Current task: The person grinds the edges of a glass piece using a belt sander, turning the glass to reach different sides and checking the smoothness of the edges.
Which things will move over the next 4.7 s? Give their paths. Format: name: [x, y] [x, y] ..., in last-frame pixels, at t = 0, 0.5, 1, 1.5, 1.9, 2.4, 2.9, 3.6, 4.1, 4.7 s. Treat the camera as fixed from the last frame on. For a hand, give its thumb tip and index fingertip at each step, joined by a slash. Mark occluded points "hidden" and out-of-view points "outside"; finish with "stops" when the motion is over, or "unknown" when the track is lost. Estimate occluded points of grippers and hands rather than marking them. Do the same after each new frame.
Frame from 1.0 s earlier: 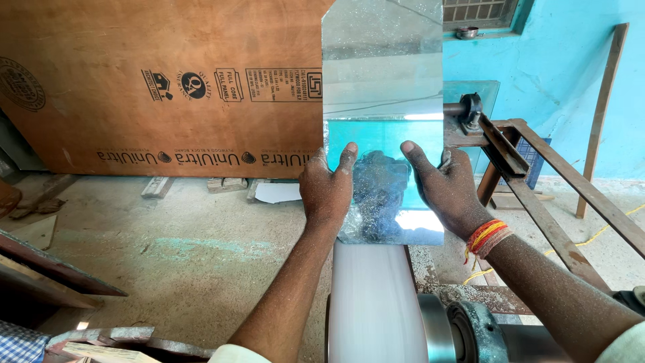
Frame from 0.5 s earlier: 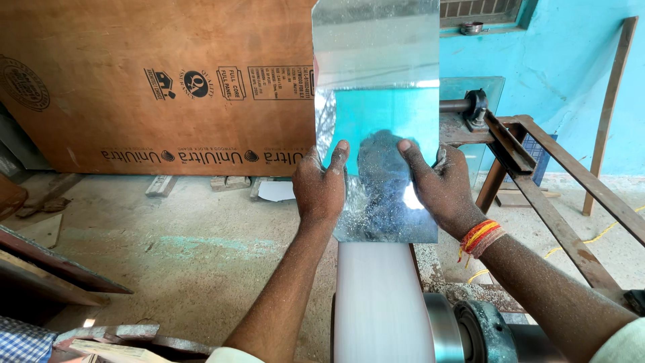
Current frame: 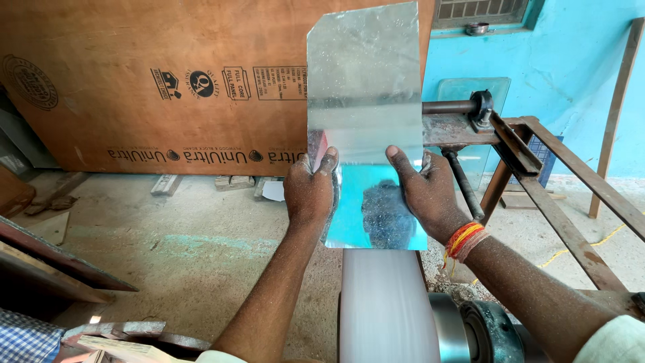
rectangular mirror glass piece: [367, 131] [357, 140] [358, 149] [374, 142] [402, 118] [384, 107] [349, 107] [369, 151] [406, 152] [382, 147]
left hand: [332, 149]/[320, 157] [322, 153]/[302, 163] [322, 159]/[316, 169] [339, 152]/[310, 158] [364, 145]/[346, 154] [343, 144]/[336, 164] [308, 146]/[305, 143] [332, 158]/[308, 168] [368, 162]/[345, 170] [340, 157]/[315, 164]
right hand: [390, 150]/[401, 180] [379, 154]/[390, 176] [380, 156]/[382, 174] [400, 154]/[409, 184] [430, 152]/[441, 187] [413, 148]/[419, 179] [382, 147]/[390, 177] [399, 156]/[405, 188] [438, 160]/[447, 199] [414, 158]/[418, 197]

